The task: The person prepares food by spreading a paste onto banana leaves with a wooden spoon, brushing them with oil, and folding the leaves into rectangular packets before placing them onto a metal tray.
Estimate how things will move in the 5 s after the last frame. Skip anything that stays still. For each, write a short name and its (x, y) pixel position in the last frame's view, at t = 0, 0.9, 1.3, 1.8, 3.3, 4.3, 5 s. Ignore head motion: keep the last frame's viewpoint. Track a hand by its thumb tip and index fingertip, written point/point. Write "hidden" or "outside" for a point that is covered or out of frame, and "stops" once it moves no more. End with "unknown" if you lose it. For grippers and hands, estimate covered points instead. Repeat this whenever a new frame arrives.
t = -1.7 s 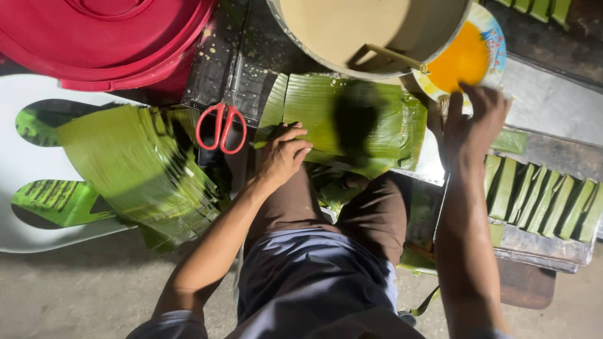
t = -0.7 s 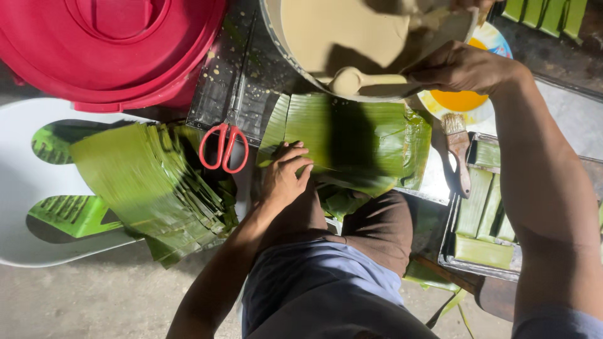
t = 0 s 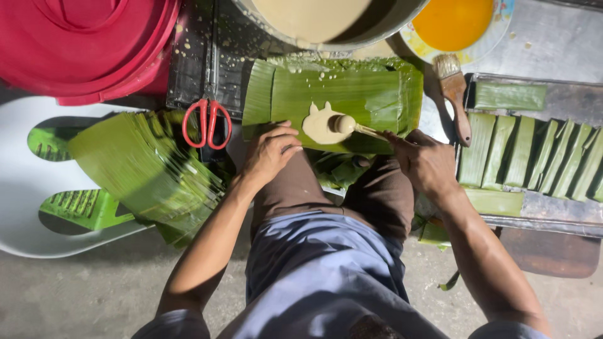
wooden-handled pastry brush: (453, 92) (453, 92) (453, 92) (453, 92) (453, 92) (453, 92) (454, 73)
long-handled batter spoon: (363, 129) (384, 29) stops
banana leaf wrapper: (334, 108) (335, 105) (328, 110) (333, 108) (536, 233) (595, 227) (595, 227)
banana leaf wrapper: hidden hidden (331, 128) (331, 128) (331, 128) (331, 128) (337, 112)
left hand: (297, 150)/(298, 145) (307, 97)/(305, 82) (302, 114)/(296, 111) (303, 99)/(301, 82) (521, 228)/(532, 211) (457, 204)/(471, 193) (339, 156)/(337, 112)
right hand: (402, 145)/(387, 131) (367, 90)/(365, 76) (360, 132)/(371, 100) (362, 129)/(373, 102) (601, 268)/outside outside (468, 98)/(464, 88)

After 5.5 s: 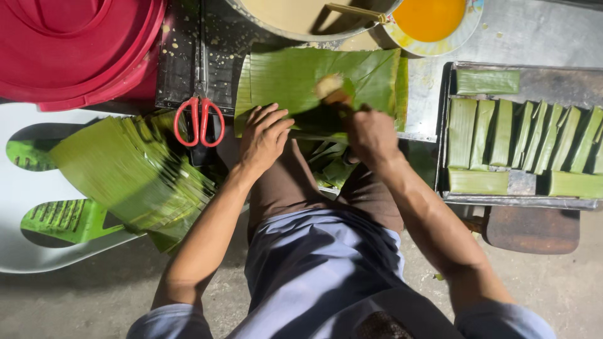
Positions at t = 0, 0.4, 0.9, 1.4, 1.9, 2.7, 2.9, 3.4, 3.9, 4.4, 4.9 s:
wooden-handled pastry brush: (337, 97) (433, 56) (438, 71) stops
long-handled batter spoon: (358, 11) (358, 11) outside (340, 23) (333, 103) (348, 17) (358, 10) stops
banana leaf wrapper: (318, 92) (316, 90) (319, 94) (317, 93) (319, 90) (323, 102) (319, 103) (314, 109) (321, 114) (336, 110) (363, 109)
left hand: (285, 129)/(289, 121) (288, 127)/(286, 122) (283, 126)/(283, 119) (283, 126)/(282, 120) (282, 130)/(281, 125) (288, 97)/(288, 67) (291, 100)/(289, 71) (282, 109)/(277, 102) (295, 100)/(283, 79) (296, 127)/(309, 111) (322, 98)/(325, 97)
right hand: (357, 117)/(347, 107) (435, 71)/(437, 55) outside (368, 19)/(366, 17) (370, 112)/(360, 107) (371, 41)/(369, 35) (345, 86)/(344, 69) (346, 131)/(352, 101) (351, 129)/(359, 105) (375, 99)/(380, 92) (396, 119)/(400, 92)

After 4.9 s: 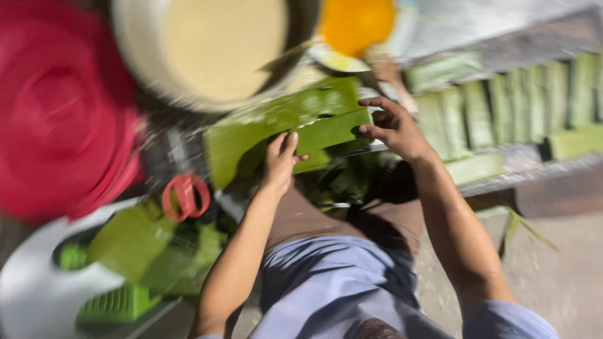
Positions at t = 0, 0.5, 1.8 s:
banana leaf wrapper: (330, 132) (572, 66) (549, 76)
left hand: (291, 135)/(297, 133) (528, 80)/(532, 55) (474, 83)/(473, 51)
right hand: (359, 132)/(356, 107) outside (420, 221)/(420, 221)

